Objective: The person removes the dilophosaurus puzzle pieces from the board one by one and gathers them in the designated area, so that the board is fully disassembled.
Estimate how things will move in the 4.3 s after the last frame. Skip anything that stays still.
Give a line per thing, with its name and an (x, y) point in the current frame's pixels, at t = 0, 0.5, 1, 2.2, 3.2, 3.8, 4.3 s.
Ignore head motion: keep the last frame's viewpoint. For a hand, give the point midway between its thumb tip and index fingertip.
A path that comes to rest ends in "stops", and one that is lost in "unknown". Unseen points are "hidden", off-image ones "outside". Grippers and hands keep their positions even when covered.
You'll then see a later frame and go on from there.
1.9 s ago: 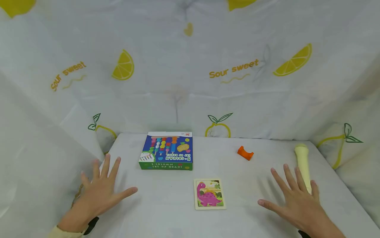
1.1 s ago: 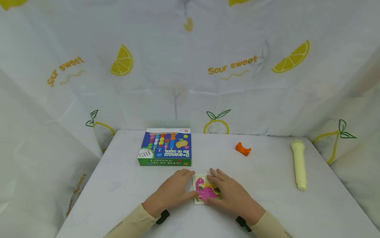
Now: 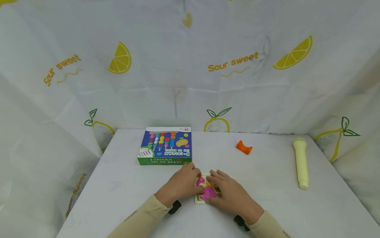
pink dinosaur head puzzle piece: (201, 180) (201, 180) (201, 180) (200, 180) (200, 179) (177, 179) (157, 179)
left hand: (207, 186) (206, 183) (206, 180) (206, 177) (205, 176) (182, 175) (162, 175)
right hand: (211, 190) (210, 191) (211, 190) (209, 188) (209, 185) (209, 185) (220, 186)

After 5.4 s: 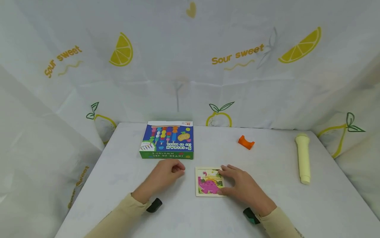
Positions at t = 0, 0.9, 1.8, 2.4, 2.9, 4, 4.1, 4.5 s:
cream puzzle piece with pink tab: (209, 173) (209, 173) (211, 173) (210, 173) (204, 174) (172, 171) stops
left hand: (188, 172) (215, 177) (215, 174) (214, 171) (206, 172) (174, 168) stops

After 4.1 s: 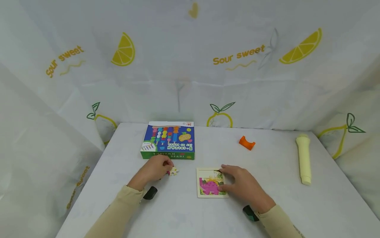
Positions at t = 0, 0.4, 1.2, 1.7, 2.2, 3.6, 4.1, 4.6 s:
cream and green corner puzzle piece: (218, 174) (218, 174) (218, 174) (218, 174) (219, 175) (219, 174) (192, 170) (186, 170)
left hand: (176, 169) (176, 169) (219, 175) (222, 176) (223, 177) (222, 170) (196, 166) (190, 167)

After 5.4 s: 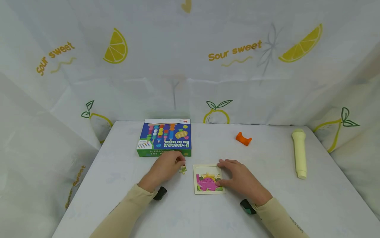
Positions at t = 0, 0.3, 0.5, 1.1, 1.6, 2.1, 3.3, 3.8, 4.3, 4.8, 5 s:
pink and green dinosaur neck puzzle piece: (200, 178) (200, 178) (200, 178) (200, 178) (201, 178) (201, 178) (196, 174) (161, 182) (158, 182) stops
left hand: (189, 164) (202, 175) (206, 179) (204, 182) (204, 182) (205, 180) (199, 174) (163, 181) (161, 182) (184, 175) (203, 178)
right hand: (221, 176) (218, 177) (216, 182) (216, 183) (216, 183) (216, 183) (215, 182) (215, 183) (218, 176) (219, 175) (220, 178)

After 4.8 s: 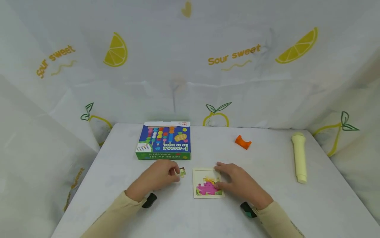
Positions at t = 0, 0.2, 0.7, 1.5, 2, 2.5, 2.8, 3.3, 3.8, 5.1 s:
pink and yellow dinosaur back puzzle piece: (208, 182) (208, 182) (208, 182) (208, 182) (209, 181) (208, 182) (208, 182) (185, 180) (169, 186) (169, 186)
left hand: (183, 179) (202, 181) (212, 183) (213, 182) (212, 178) (212, 177) (212, 176) (189, 174) (173, 180) (218, 184)
right hand: (219, 178) (219, 181) (220, 186) stops

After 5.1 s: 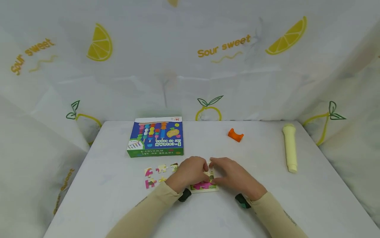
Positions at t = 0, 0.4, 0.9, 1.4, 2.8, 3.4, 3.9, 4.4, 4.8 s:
green and yellow puzzle piece: (211, 177) (211, 177) (211, 177) (210, 177) (178, 178) (177, 180) (177, 181) hidden hidden
left hand: (212, 178) (212, 180) (212, 177) (211, 173) (180, 175) (180, 178) (180, 178) (198, 183) (200, 187)

